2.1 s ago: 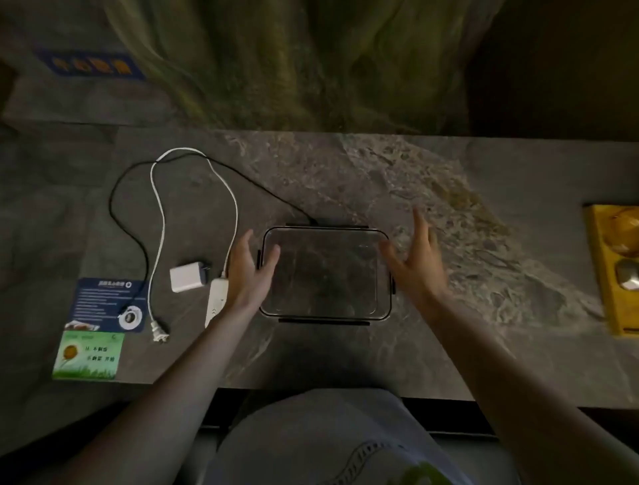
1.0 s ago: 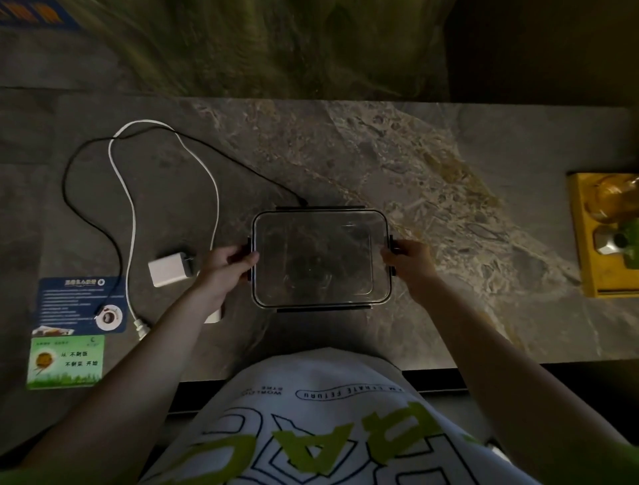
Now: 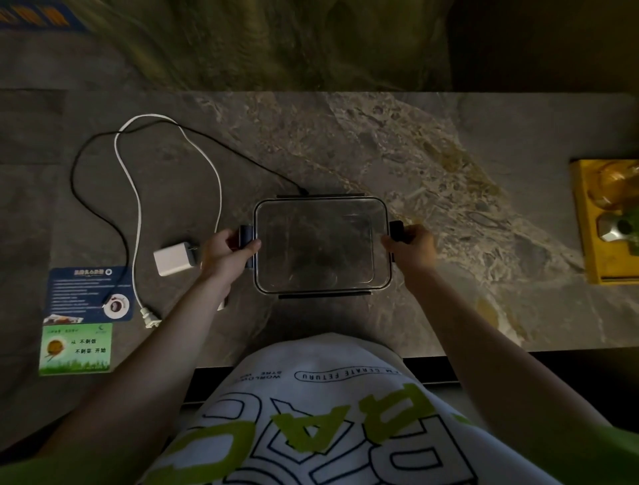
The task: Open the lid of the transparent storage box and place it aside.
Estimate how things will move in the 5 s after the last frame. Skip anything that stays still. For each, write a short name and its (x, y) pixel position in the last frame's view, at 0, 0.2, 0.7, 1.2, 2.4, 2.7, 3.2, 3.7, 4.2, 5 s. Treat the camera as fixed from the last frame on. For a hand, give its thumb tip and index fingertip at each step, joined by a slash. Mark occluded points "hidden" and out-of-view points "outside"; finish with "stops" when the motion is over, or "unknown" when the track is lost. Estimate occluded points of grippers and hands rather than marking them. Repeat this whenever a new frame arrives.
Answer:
clear lid with dark latches: (321, 245) (322, 245) (322, 246) (322, 246) (322, 238) (332, 231) stops
transparent storage box: (321, 250) (321, 250) (321, 250) (322, 249) (322, 242) (332, 235) stops
left hand: (260, 241)/(249, 236) (258, 241)/(247, 236) (298, 264)/(284, 213) (307, 271)/(302, 213) (289, 275)/(311, 203) (324, 279)/(304, 212) (328, 271)/(302, 221) (289, 225)/(279, 218) (290, 230)/(282, 230) (289, 231)/(271, 222)
right hand: (383, 237)/(399, 234) (384, 236)/(400, 232) (359, 270)/(378, 219) (335, 282)/(347, 225) (315, 271)/(353, 214) (346, 261)/(348, 191) (356, 255)/(347, 186) (365, 241)/(381, 224) (369, 241)/(371, 241) (370, 238)/(384, 230)

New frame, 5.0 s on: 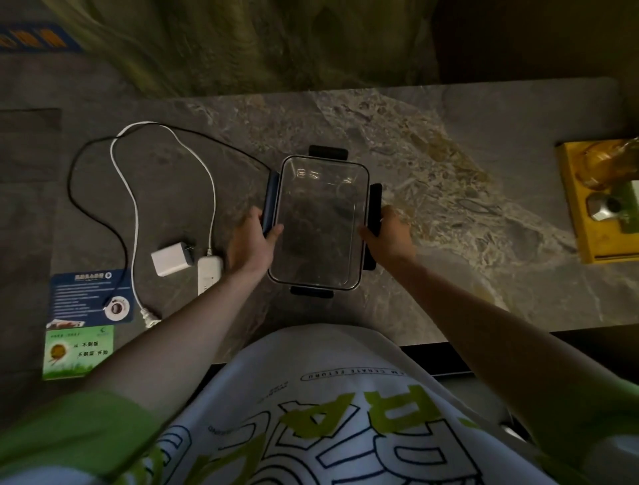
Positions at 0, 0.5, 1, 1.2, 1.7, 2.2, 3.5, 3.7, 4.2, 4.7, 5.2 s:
clear lid with dark latches: (319, 222) (317, 224) (318, 223) (320, 229) (315, 238) (310, 236) (331, 228) (334, 232) (336, 220) (433, 223) (544, 235)
transparent storage box: (319, 227) (319, 227) (319, 227) (322, 233) (317, 242) (311, 241) (317, 240) stops
left hand: (280, 223)/(264, 216) (345, 259)/(306, 209) (340, 273)/(304, 221) (326, 282)/(304, 223) (281, 276)/(305, 219) (264, 258)/(246, 216) (257, 253)/(238, 239) (259, 247)/(244, 235) (254, 227)/(254, 221) (319, 215)/(332, 214) (443, 198)/(440, 220)
right hand: (361, 227)/(375, 219) (343, 229)/(330, 178) (344, 235)/(316, 189) (344, 243)/(329, 199) (327, 273)/(338, 230) (358, 240)/(359, 212) (408, 214)/(401, 205) (416, 219)/(411, 212) (442, 219)/(433, 225) (550, 234)/(525, 239) (625, 240)/(614, 244)

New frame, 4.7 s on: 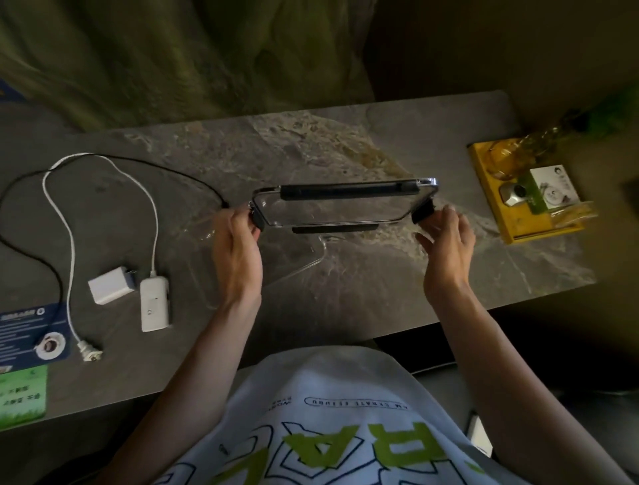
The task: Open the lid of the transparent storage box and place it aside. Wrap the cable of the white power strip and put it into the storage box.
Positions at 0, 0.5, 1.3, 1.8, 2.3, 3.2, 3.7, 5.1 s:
clear lid with dark latches: (342, 205) (429, 213) (421, 208) (406, 195) (405, 195) (414, 194) (367, 230) (367, 230)
left hand: (243, 212)/(255, 209) (358, 188)/(357, 207) (376, 196)/(368, 178) (376, 169)/(372, 153) (378, 169)/(380, 153) (398, 199)/(384, 171) (353, 209)/(326, 176) (152, 308)/(93, 307)
right hand: (449, 208)/(431, 215) (517, 211)/(509, 215) (474, 228)/(474, 217) (447, 238)/(448, 232) (438, 239)/(443, 230) (447, 223)/(451, 215) (397, 197)/(412, 159) (159, 264)/(131, 237)

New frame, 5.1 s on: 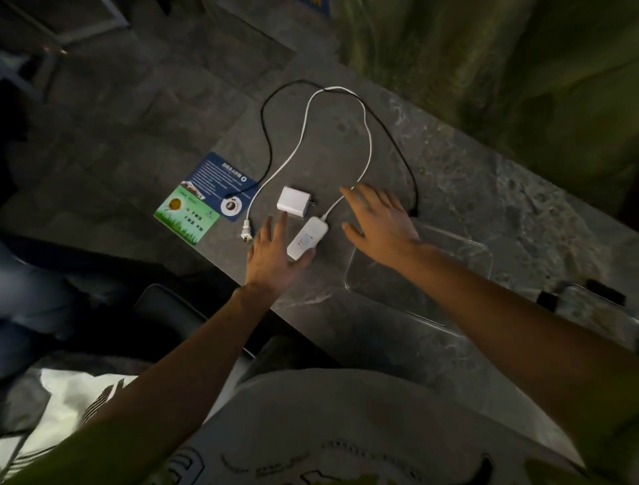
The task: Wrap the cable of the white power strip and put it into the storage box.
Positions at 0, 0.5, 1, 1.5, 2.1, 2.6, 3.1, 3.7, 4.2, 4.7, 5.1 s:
white power strip with cable: (308, 238) (308, 238) (311, 235) (297, 223) (271, 203) (285, 175) (289, 181) (261, 158) (230, 118) (242, 145) (251, 180)
left hand: (313, 248)/(281, 212) (313, 254)/(296, 223) (309, 257)/(298, 233) (299, 236)/(299, 224) (270, 200)/(287, 199) (267, 169)/(317, 157) (314, 194)/(328, 158) (275, 175)/(287, 126) (250, 143)/(243, 96) (248, 183)/(269, 134) (226, 209)/(280, 172)
right hand: (346, 224)/(346, 188) (342, 212)/(336, 194) (345, 211)/(340, 203) (351, 202)/(346, 197) (343, 146)/(350, 149) (362, 129)/(360, 145) (346, 225)/(350, 242) (337, 248)/(338, 256) (339, 206)/(346, 212) (318, 109)/(322, 109) (317, 40)/(323, 41)

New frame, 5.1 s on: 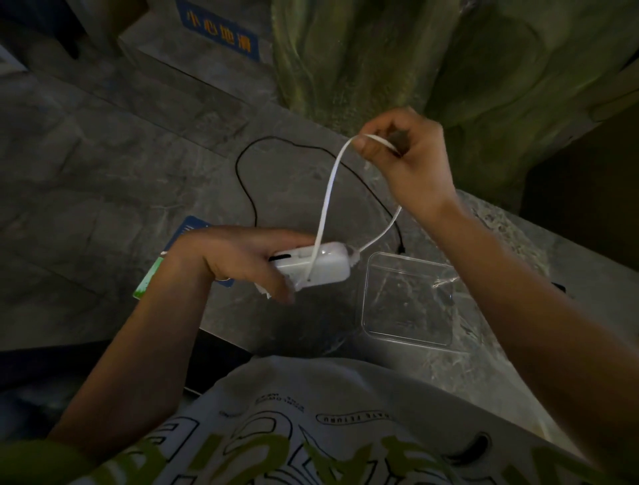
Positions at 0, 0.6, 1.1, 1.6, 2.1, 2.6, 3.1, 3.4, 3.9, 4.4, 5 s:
white power strip with cable: (308, 267) (287, 190) (269, 190) (317, 251) (321, 261) (270, 178) (279, 190) (303, 231) (327, 272) (309, 218) (289, 218)
left hand: (292, 302)/(335, 255) (289, 211)/(320, 154) (297, 214)/(278, 174) (320, 290)/(342, 242) (333, 284)/(366, 229) (268, 165)/(279, 145) (304, 207)/(293, 193) (327, 254)/(329, 220) (329, 297)/(342, 276) (322, 217)/(356, 187) (307, 197)/(349, 195)
right hand: (356, 138)/(360, 138) (330, 237)/(329, 249) (352, 243)/(359, 253) (342, 211)/(351, 218) (339, 216)/(341, 231) (335, 240)/(337, 258) (347, 238)/(350, 248) (348, 235)/(353, 232) (350, 205)/(353, 196) (339, 234)/(332, 237) (344, 216)/(318, 239)

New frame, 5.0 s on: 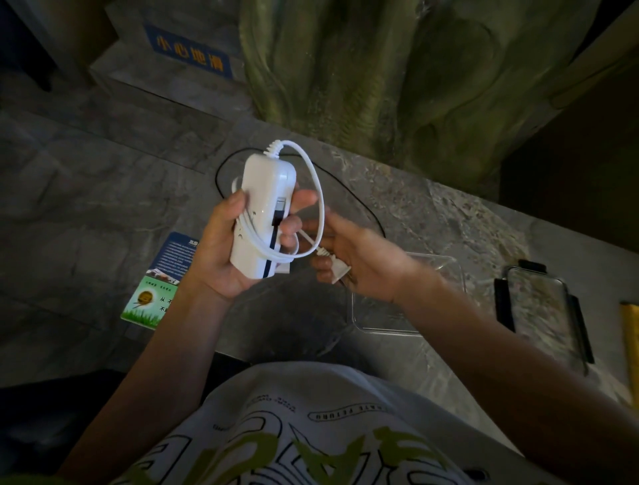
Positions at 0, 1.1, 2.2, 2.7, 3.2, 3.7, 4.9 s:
white power strip with cable: (264, 216) (287, 244) (296, 243) (298, 243) (299, 249) (304, 233) (288, 248)
left hand: (277, 194)/(318, 189) (282, 201)/(295, 200) (280, 198)/(310, 197) (281, 202)/(308, 203) (281, 213)/(308, 212) (277, 206)/(293, 208) (289, 209)/(296, 220)
right hand: (317, 211)/(295, 235) (328, 233)/(323, 221) (346, 226)/(339, 225) (340, 224)/(328, 225) (333, 241)/(320, 243) (336, 257)/(338, 205) (378, 228)/(375, 229)

